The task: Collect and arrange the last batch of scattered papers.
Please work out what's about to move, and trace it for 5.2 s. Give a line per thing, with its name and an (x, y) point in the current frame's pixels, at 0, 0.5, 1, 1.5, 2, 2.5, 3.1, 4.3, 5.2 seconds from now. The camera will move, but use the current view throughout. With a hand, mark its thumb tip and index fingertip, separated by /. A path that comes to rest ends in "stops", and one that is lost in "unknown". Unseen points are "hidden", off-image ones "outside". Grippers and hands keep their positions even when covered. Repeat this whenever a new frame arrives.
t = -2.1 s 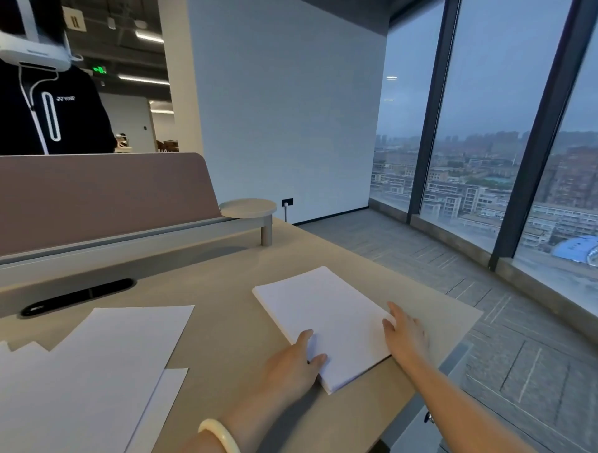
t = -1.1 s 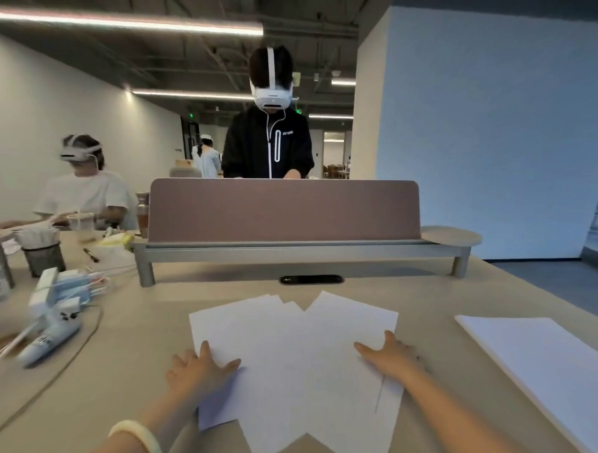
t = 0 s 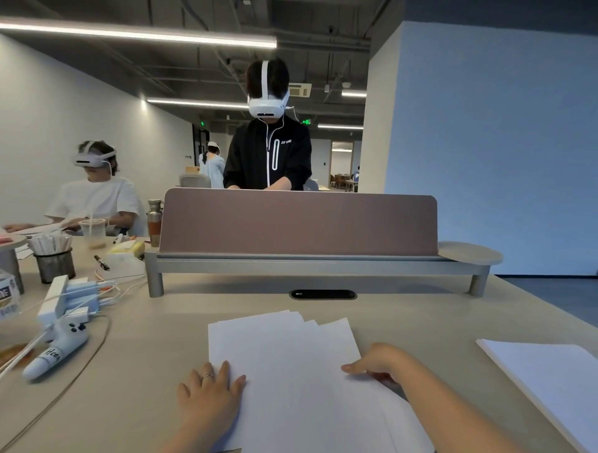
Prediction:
larger batch of white sheets: (304, 385) (297, 381) (301, 379) (318, 367) (320, 296) (325, 317) (325, 300) (317, 297) (477, 337)
left hand: (240, 372)/(225, 356) (239, 369)/(223, 355) (238, 368)/(221, 352) (239, 361)/(217, 349) (272, 295)/(270, 282) (271, 307)/(274, 293) (284, 313)/(286, 309) (278, 356)/(280, 351) (469, 379)/(462, 361)
right hand: (342, 369)/(367, 371) (336, 380)/(337, 375) (332, 373)/(335, 365) (361, 368)/(362, 355) (364, 302)/(370, 290) (365, 296)/(368, 284) (356, 302)/(359, 301) (355, 358)/(357, 348) outside

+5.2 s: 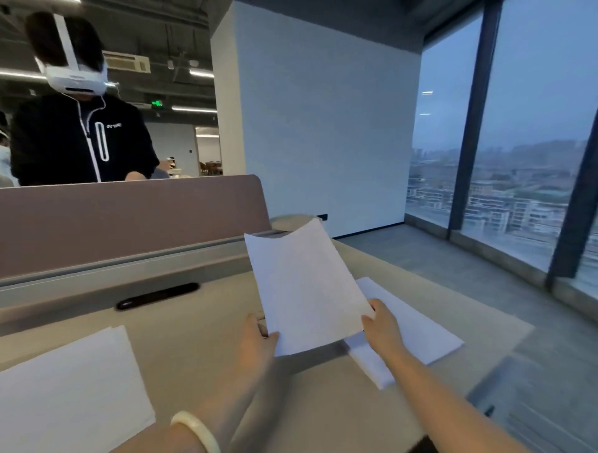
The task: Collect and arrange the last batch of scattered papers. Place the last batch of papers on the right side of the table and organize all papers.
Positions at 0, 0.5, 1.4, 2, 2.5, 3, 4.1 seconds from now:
larger batch of white sheets: (306, 291) (380, 316) (377, 324) hidden hidden hidden hidden
smaller batch of white sheets: (70, 392) (70, 392) (70, 392) (70, 392) (47, 423) (66, 421) (97, 322)
left hand: (274, 334)/(269, 320) (371, 348)/(363, 325) (374, 345)/(361, 329) (205, 336)/(187, 317) outside outside (26, 360)/(25, 347)
right hand: (367, 314)/(362, 305) (448, 332)/(439, 316) (443, 335)/(446, 315) (265, 332)/(276, 309) (74, 409)/(118, 356) (106, 379)/(121, 380) (136, 305)/(143, 294)

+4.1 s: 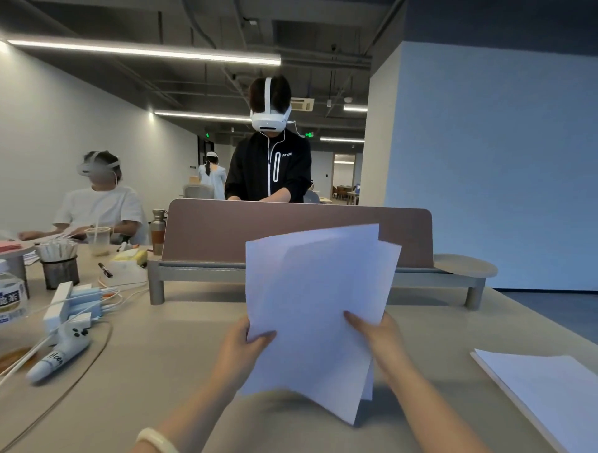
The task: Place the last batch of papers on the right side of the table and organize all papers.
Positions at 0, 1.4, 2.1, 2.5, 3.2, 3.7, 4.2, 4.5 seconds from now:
thick stack of white paper: (549, 394) (549, 394) (549, 394) outside outside outside outside (559, 407)
smaller batch of white sheets: (313, 318) (502, 375) outside hidden hidden hidden hidden hidden
left hand: (272, 331)/(274, 321) (429, 389)/(436, 376) outside/(558, 402) (595, 431)/(572, 417) (560, 406)/(552, 414) (554, 397)/(548, 403) (528, 429)/(517, 416) (445, 404)/(428, 381)
right hand: (344, 313)/(348, 305) (564, 408)/(551, 392) outside outside outside outside outside (564, 449)/outside

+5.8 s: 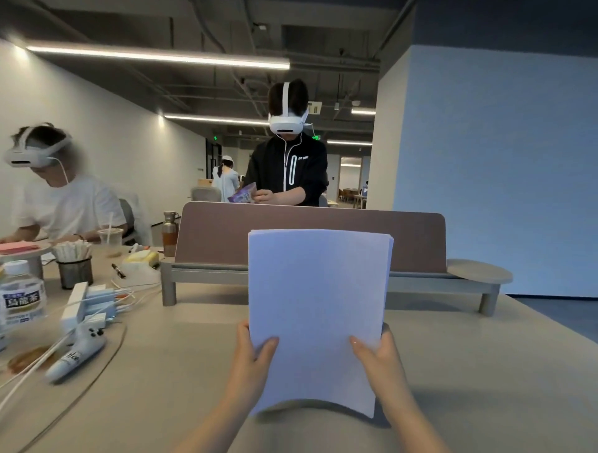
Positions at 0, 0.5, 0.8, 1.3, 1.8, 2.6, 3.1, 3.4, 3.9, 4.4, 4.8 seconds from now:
thick stack of white paper: (317, 319) (314, 323) (300, 312) (299, 358) (298, 353) (308, 347) (311, 333) (306, 336) (307, 317) (311, 318) (300, 310)
left hand: (274, 337)/(265, 325) (274, 352)/(269, 337) (265, 352)/(248, 335) (243, 340)/(239, 328) (240, 336)/(237, 324) (254, 352)/(249, 336) (270, 325)/(242, 283) (273, 329)/(272, 311) (273, 325)/(270, 311) (280, 340)/(277, 325) (283, 351)/(271, 330)
right hand: (350, 339)/(359, 326) (348, 374)/(352, 354) (363, 352)/(357, 336) (364, 319)/(357, 315) (354, 350)/(356, 344) (372, 371)/(371, 355) (356, 270)/(351, 263) (337, 258)/(338, 242) (345, 322)/(344, 309) (346, 341)/(349, 324) (358, 341)/(356, 327)

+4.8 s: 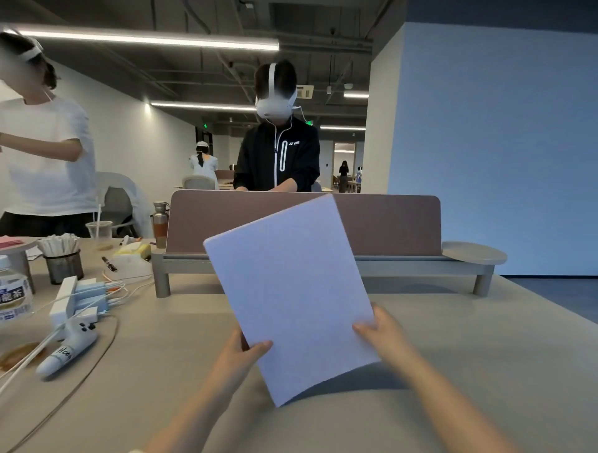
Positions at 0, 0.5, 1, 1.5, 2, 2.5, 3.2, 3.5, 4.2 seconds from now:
thick stack of white paper: (295, 297) (306, 340) (305, 334) (312, 328) (309, 323) (319, 308) (319, 312) (316, 309) (317, 304)
left hand: (279, 338)/(267, 318) (252, 332)/(248, 314) (256, 326)/(250, 318) (264, 332)/(256, 319) (262, 341)/(256, 322) (275, 323)/(259, 293) (280, 301)/(283, 295) (283, 311)/(279, 300) (284, 322)/(279, 303)
right hand: (356, 326)/(353, 313) (353, 293)/(351, 290) (364, 324)/(362, 321) (373, 320)/(372, 315) (379, 339)/(380, 328) (352, 245)/(347, 241) (358, 245)/(369, 211) (352, 318)/(357, 306) (356, 323)/(361, 310)

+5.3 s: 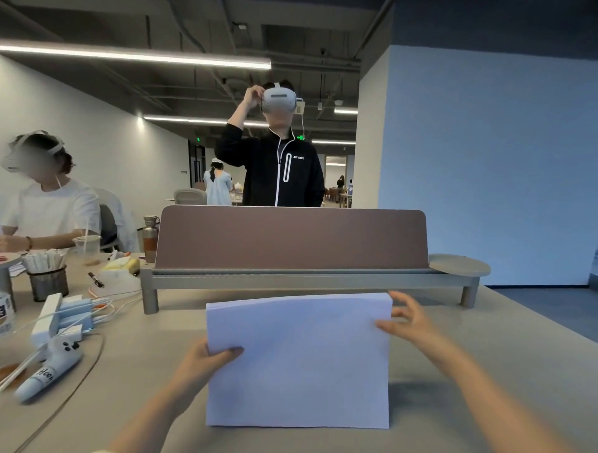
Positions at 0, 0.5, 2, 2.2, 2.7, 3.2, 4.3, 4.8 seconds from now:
thick stack of white paper: (298, 361) (305, 347) (307, 328) (305, 328) (308, 310) (310, 319) (530, 381) (571, 416)
left hand: (248, 348)/(246, 336) (257, 338)/(251, 328) (268, 328)/(269, 317) (268, 326)/(271, 313) (267, 314)/(265, 296) (273, 352)/(266, 341) (494, 408)/(485, 393) (554, 436)/(524, 406)
right hand: (369, 326)/(382, 296) (366, 344)/(370, 335) (331, 252)/(327, 228) (352, 293)/(381, 259) (345, 318)/(347, 314) (345, 352)/(350, 338) outside outside

